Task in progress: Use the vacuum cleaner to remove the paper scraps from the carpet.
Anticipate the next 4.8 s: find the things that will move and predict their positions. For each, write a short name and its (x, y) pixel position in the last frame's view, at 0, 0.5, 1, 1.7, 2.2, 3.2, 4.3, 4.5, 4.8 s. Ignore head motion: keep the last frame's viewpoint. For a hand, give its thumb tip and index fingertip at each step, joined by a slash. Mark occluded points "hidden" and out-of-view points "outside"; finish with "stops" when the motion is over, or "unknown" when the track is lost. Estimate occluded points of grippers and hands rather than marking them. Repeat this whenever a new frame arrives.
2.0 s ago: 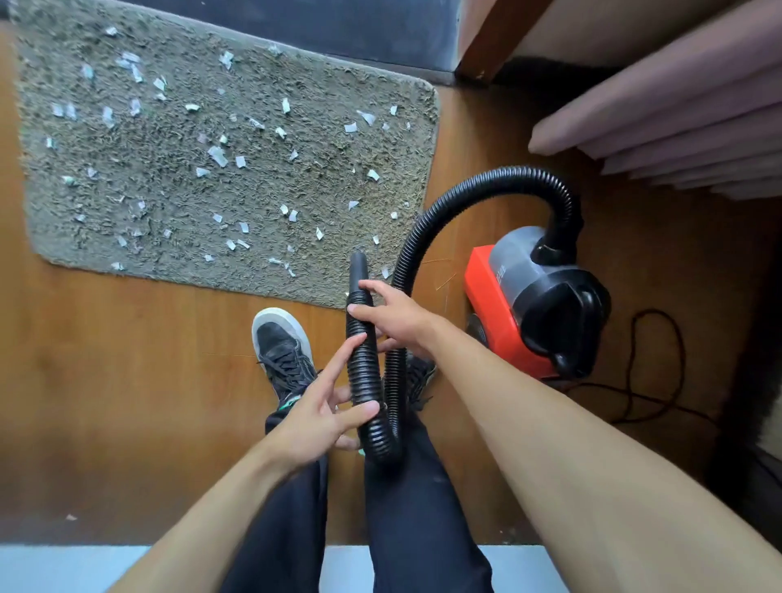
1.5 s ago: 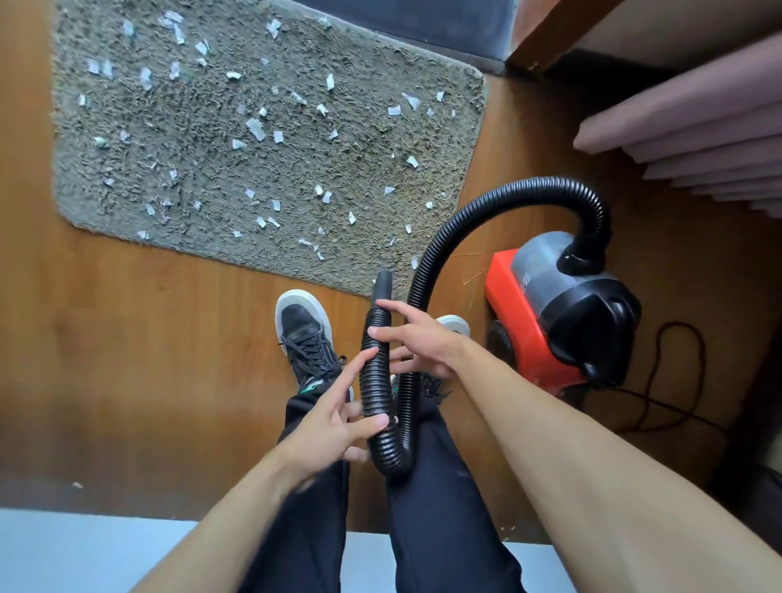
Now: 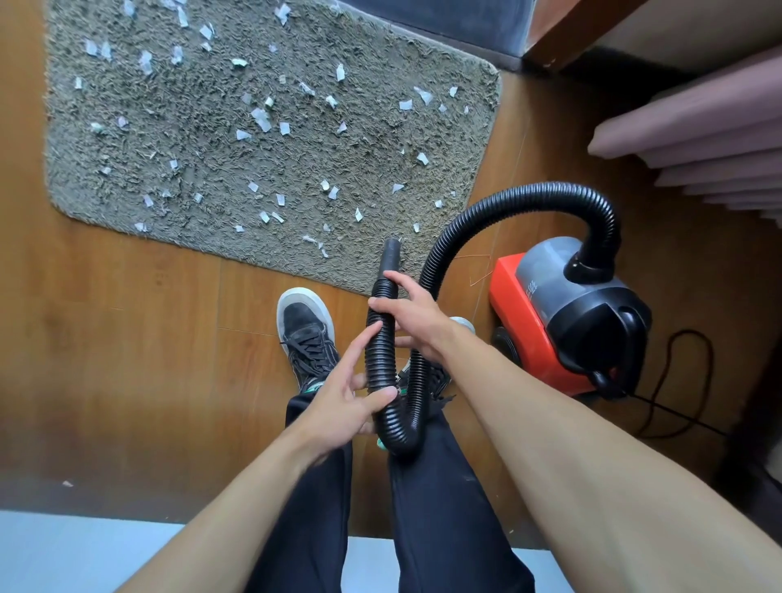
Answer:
black ribbed vacuum hose: (381, 363) (389, 348) (387, 331) (417, 300) (398, 314) (403, 309) (374, 295) (371, 289) (369, 269)
left hand: (398, 390)/(386, 322) (403, 369)/(400, 305) (400, 350)/(399, 286) (426, 314)/(433, 259) (409, 331)/(413, 273) (414, 326)/(418, 269) (384, 314)/(386, 254) (377, 307)/(382, 248) (372, 288)/(383, 226)
right hand: (370, 303)/(380, 272) (387, 287)/(399, 258) (387, 270)/(400, 243) (425, 243)/(441, 220) (402, 256)/(414, 230) (409, 252)/(422, 226) (373, 239)/(385, 211) (375, 233)/(390, 205) (377, 213)/(393, 187)

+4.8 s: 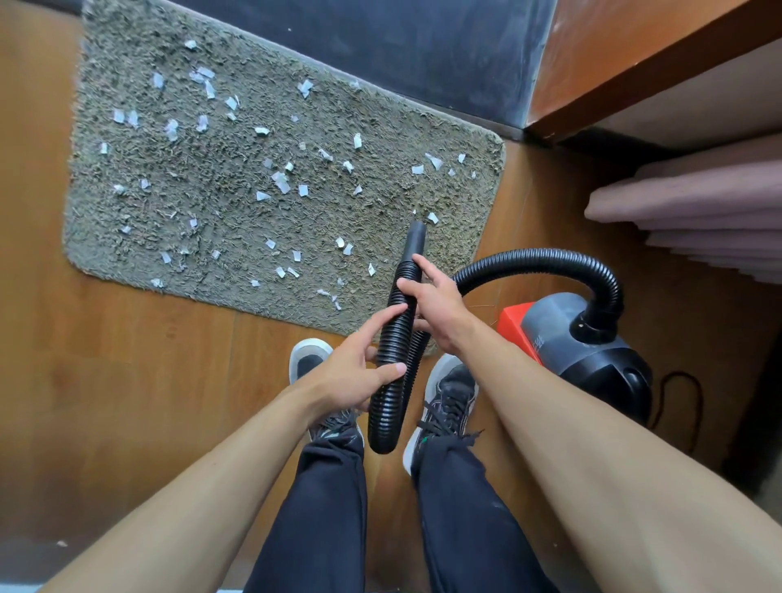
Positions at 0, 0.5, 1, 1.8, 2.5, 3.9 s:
black ribbed vacuum hose: (395, 339) (399, 323) (413, 321) (433, 319) (426, 265) (461, 264)
left hand: (402, 363)/(411, 303) (409, 343)/(417, 285) (424, 340)/(436, 282) (443, 337)/(456, 279) (440, 279)/(451, 218) (474, 274)/(487, 221)
right hand: (399, 282)/(412, 254) (403, 267)/(414, 241) (416, 267)/(425, 238) (436, 265)/(444, 238) (434, 208)/(442, 183) (473, 212)/(484, 192)

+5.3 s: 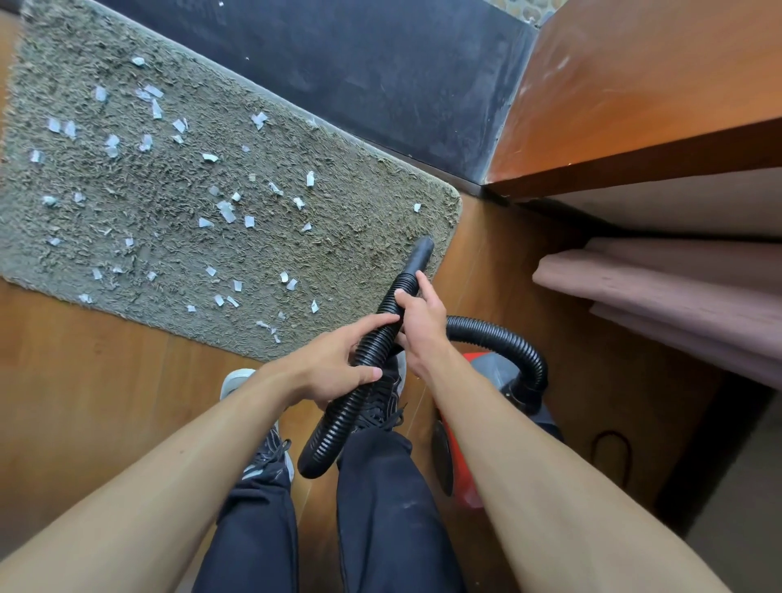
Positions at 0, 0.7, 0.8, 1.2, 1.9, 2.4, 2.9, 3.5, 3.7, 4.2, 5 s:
black ribbed vacuum hose: (374, 347) (384, 321) (384, 323) (369, 313) (336, 372) (270, 420) (244, 446) (233, 462) (207, 471) (190, 468) (198, 462)
left hand: (378, 366)/(403, 312) (391, 337)/(414, 284) (392, 339)/(413, 285) (374, 333)/(397, 280) (338, 400)/(356, 342) (264, 453)/(279, 388) (237, 479)/(250, 413) (223, 500)/(235, 430) (196, 512)/(208, 437) (179, 504)/(184, 434) (187, 498)/(194, 427)
right hand: (395, 296)/(412, 272) (404, 267)/(423, 242) (405, 269)/(424, 245) (389, 259)/(408, 234) (350, 315)/(367, 287) (282, 359)/(304, 328) (258, 383)/(282, 350) (244, 399)/(268, 366) (216, 405)/(241, 371) (199, 403)/(225, 365) (207, 396)/(234, 359)

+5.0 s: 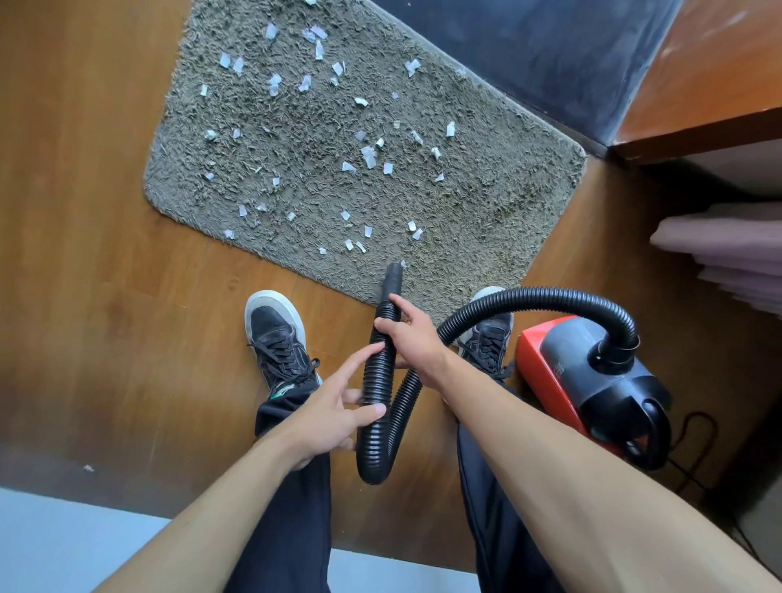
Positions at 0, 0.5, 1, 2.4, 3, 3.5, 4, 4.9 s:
black ribbed vacuum hose: (379, 377) (392, 352) (408, 333) (398, 376) (383, 366) (417, 349) (408, 345) (434, 296)
left hand: (388, 402)/(387, 341) (402, 375)/(403, 316) (417, 355)/(424, 298) (408, 401)/(410, 340) (392, 391)/(392, 329) (427, 373)/(435, 314) (417, 369)/(424, 310) (445, 317)/(456, 261)
right hand: (378, 321)/(389, 292) (392, 297)/(403, 269) (413, 281)/(424, 255) (400, 323)/(408, 298) (382, 309)/(391, 280) (421, 295)/(431, 270) (411, 291)/(420, 265) (434, 244)/(442, 217)

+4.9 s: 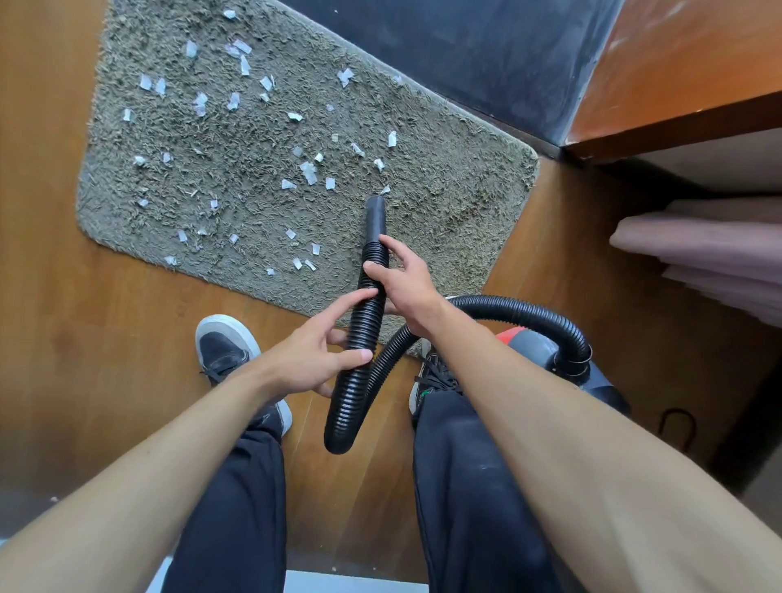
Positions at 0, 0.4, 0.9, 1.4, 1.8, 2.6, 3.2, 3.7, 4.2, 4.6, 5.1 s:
black ribbed vacuum hose: (365, 323) (403, 322) (337, 304) (363, 278) (365, 268) (337, 317) (327, 314) (288, 310) (269, 319) (288, 303) (282, 287)
left hand: (370, 348)/(380, 288) (411, 348)/(427, 291) (340, 327)/(355, 267) (366, 299)/(381, 241) (369, 290)/(381, 229) (346, 340)/(345, 277) (329, 339)/(329, 274) (289, 335)/(285, 271) (272, 343)/(258, 279) (287, 326)/(283, 262) (280, 310)/(275, 246)
right hand: (366, 267)/(378, 236) (412, 269)/(429, 243) (346, 248)/(365, 219) (371, 220)/(384, 189) (369, 210)/(384, 179) (334, 259)/(343, 223) (324, 255)/(336, 221) (285, 253)/(301, 217) (254, 262)/(263, 224) (283, 245)/(295, 208) (274, 227)/(288, 189)

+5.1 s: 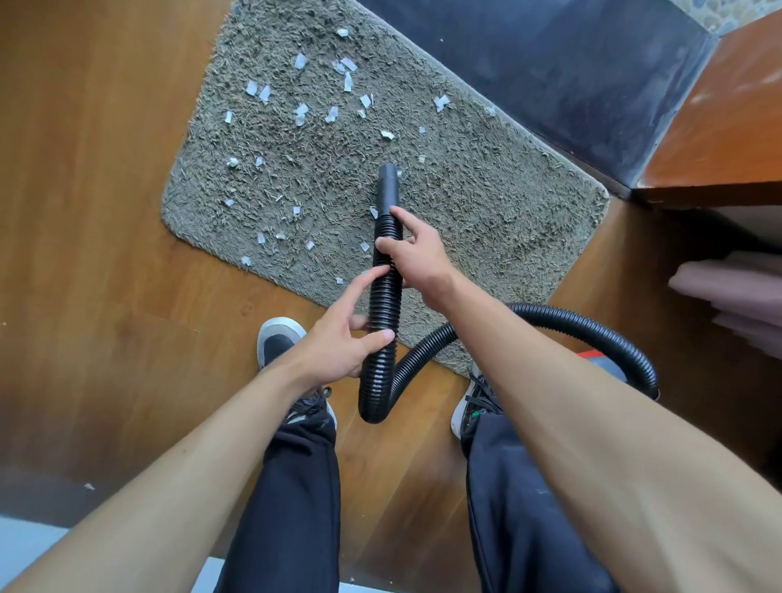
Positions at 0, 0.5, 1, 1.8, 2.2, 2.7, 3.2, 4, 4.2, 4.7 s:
black ribbed vacuum hose: (385, 304) (391, 304) (394, 330) (401, 340) (414, 383) (388, 402) (381, 407) (383, 405) (368, 410) (329, 412)
left hand: (391, 329)/(393, 266) (397, 330)/(403, 267) (403, 357)/(399, 294) (410, 369)/(405, 306) (426, 416)/(422, 350) (400, 432)/(390, 369) (391, 439)/(383, 374) (390, 439)/(387, 373) (374, 445)/(369, 378) (336, 443)/(325, 380)
right hand: (380, 245)/(390, 208) (391, 245)/(404, 212) (387, 272)/(392, 238) (395, 283)/(401, 251) (411, 326)/(415, 293) (380, 343)/(377, 310) (375, 346)/(372, 319) (382, 347)/(381, 327) (364, 351)/(367, 317) (321, 355)/(318, 325)

